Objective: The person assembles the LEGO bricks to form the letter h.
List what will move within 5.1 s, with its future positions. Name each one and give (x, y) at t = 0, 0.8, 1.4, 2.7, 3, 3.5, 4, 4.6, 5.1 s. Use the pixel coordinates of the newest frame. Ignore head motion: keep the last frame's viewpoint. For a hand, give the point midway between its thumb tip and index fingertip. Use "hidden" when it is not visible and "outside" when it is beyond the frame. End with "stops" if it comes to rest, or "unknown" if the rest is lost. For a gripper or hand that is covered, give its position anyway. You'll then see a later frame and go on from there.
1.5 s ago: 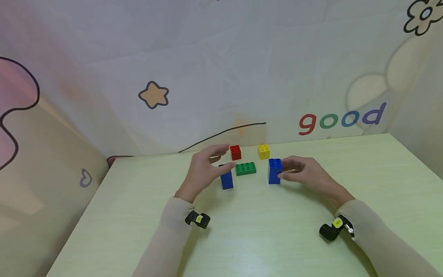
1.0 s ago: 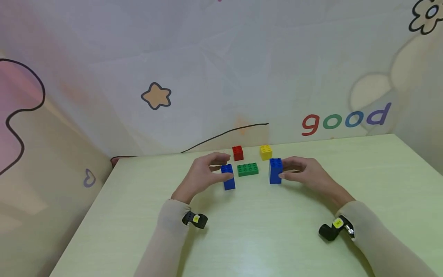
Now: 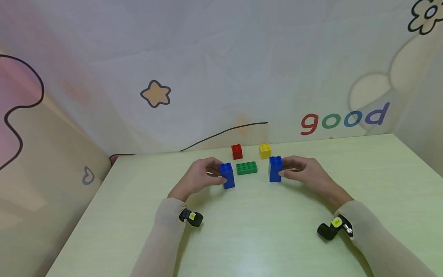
tall blue brick: (228, 175) (240, 175) (249, 173) (257, 171) stops
left hand: (228, 172) (239, 170) (247, 168) (255, 167) (255, 167) (255, 166) (248, 160) (239, 164) (240, 164)

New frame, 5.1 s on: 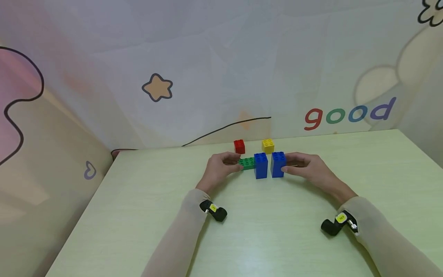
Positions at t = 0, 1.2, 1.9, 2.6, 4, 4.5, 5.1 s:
flat green brick: (248, 163) (255, 141) (268, 147) (267, 150) stops
left hand: (242, 160) (246, 142) (258, 146) (258, 149) (259, 151) stops

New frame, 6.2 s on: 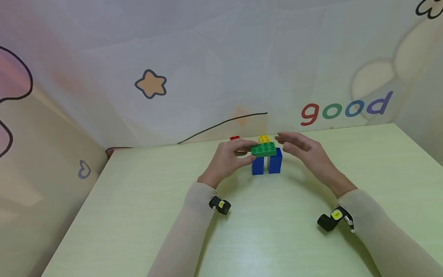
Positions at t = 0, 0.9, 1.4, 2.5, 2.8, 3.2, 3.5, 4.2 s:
left hand: (256, 151) (256, 150) (256, 151) (253, 151) (241, 142) (237, 134) (235, 135) (235, 141)
right hand: (280, 141) (275, 146) (275, 147) (276, 149) (280, 149) (280, 150) unknown

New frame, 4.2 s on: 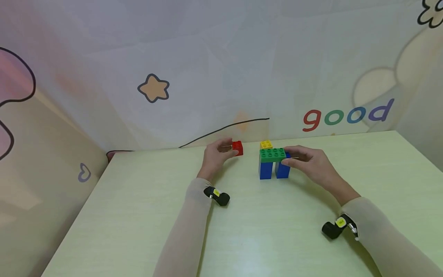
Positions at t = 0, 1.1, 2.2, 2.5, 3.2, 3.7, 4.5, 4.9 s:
small red brick: (237, 148) (241, 146) (254, 141) (258, 140) (265, 146) (268, 147) (274, 147) (274, 148)
left hand: (236, 145) (239, 143) (249, 139) (253, 138) (260, 143) (263, 144) (269, 145) (269, 145)

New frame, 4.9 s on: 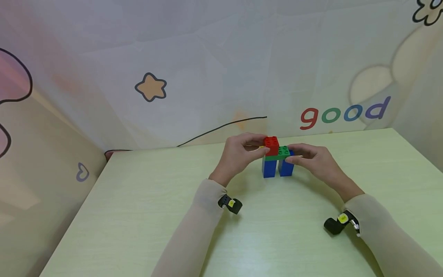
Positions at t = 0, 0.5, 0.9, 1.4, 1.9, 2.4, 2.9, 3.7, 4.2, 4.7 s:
small yellow brick: (262, 144) (262, 144) (262, 144) (262, 144) (262, 144) (262, 145) (261, 144) (257, 132) (258, 124) (265, 118)
left hand: (267, 144) (265, 143) (253, 135) (256, 140) (259, 142) (260, 143) (260, 143) (253, 131) (253, 123) (259, 119)

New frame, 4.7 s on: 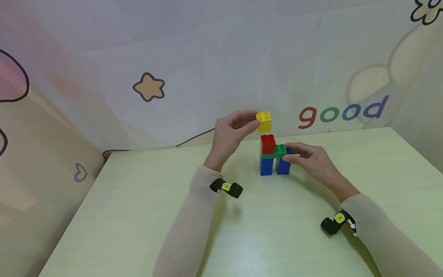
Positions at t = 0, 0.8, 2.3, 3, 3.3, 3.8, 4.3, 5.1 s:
small yellow brick: (264, 122) (269, 130) (268, 133) stops
left hand: (257, 120) (262, 127) (262, 130) (262, 130) (264, 131) (263, 131) (259, 149) (261, 155)

